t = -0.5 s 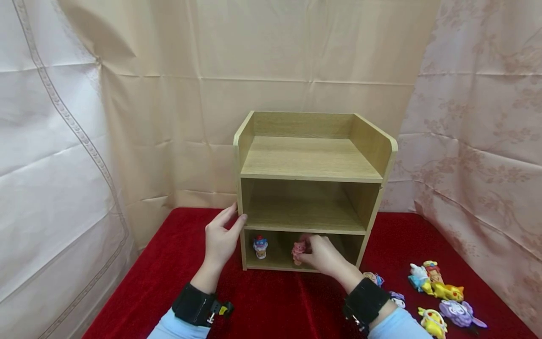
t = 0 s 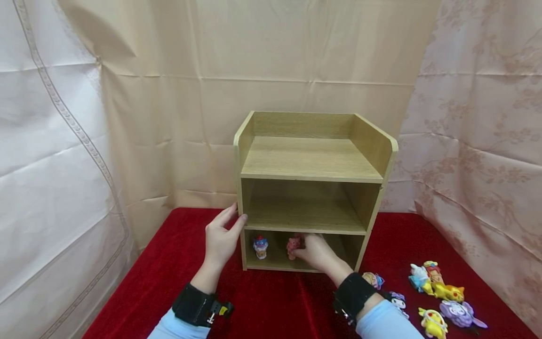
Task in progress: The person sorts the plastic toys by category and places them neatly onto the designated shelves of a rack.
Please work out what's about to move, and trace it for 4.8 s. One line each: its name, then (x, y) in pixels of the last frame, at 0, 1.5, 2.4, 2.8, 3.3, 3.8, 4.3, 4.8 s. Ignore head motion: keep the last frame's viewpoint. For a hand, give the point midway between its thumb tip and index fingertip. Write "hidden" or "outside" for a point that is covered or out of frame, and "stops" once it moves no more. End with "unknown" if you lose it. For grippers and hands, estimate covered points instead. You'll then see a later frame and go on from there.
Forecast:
pink ice-cream cone toy: (293, 248) (282, 247) stops
right hand: (290, 248) (280, 247) (281, 247) (291, 251) (301, 258) (318, 263) (337, 264) (360, 266)

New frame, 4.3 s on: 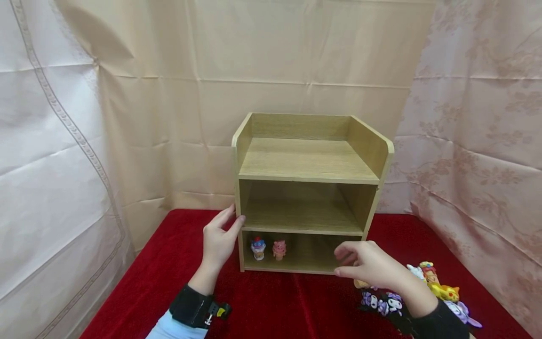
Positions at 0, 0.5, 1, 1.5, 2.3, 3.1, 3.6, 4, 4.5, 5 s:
right hand: (334, 265) (357, 267) (371, 263) (375, 263) (368, 274) (368, 283) stops

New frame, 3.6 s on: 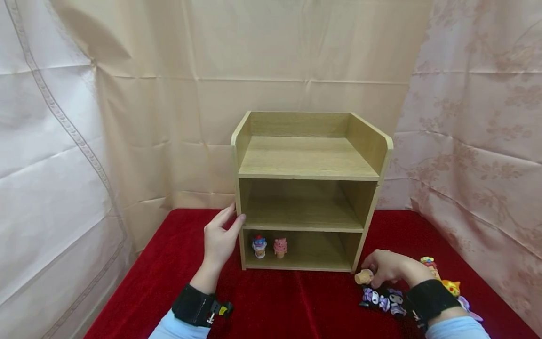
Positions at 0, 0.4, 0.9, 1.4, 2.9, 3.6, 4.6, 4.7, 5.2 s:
blue and pink ice-cream cone toy: (366, 277) (366, 277) (365, 277) (365, 278) (369, 270) (378, 261) (373, 263) (372, 264) (363, 264)
right hand: (369, 280) (370, 280) (371, 280) (370, 280) (370, 270) (376, 262) (369, 263) (368, 263) (359, 261)

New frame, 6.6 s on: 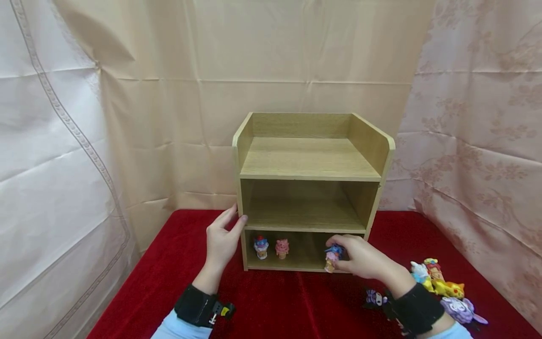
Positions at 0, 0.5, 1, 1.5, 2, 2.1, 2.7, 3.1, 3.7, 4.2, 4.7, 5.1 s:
blue and pink ice-cream cone toy: (333, 258) (322, 255) (314, 251) (308, 248) (303, 247) stops
right hand: (329, 255) (319, 252) (311, 248) (305, 245) (299, 244) (299, 244) (298, 246) (299, 246) (307, 243) (318, 246) (327, 251) (336, 253)

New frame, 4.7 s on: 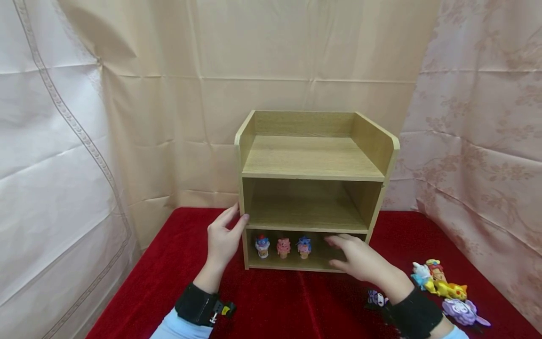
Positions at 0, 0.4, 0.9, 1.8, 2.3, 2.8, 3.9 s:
right hand: (328, 251) (338, 254) (351, 251) (387, 235) (403, 230) (411, 232) (422, 246)

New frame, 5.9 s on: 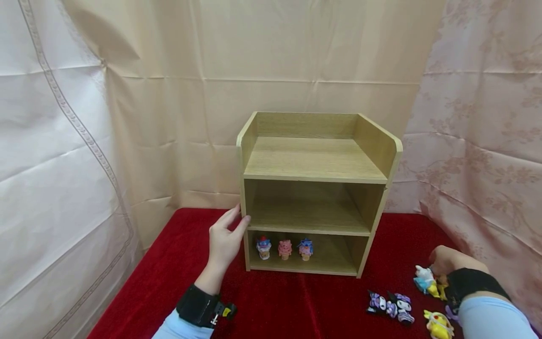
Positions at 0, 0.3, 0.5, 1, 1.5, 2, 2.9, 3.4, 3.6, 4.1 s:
yellow-topped ice-cream cone toy: hidden hidden hidden (433, 256) (427, 251) (417, 249) (401, 249) (393, 251) (391, 253) (384, 258)

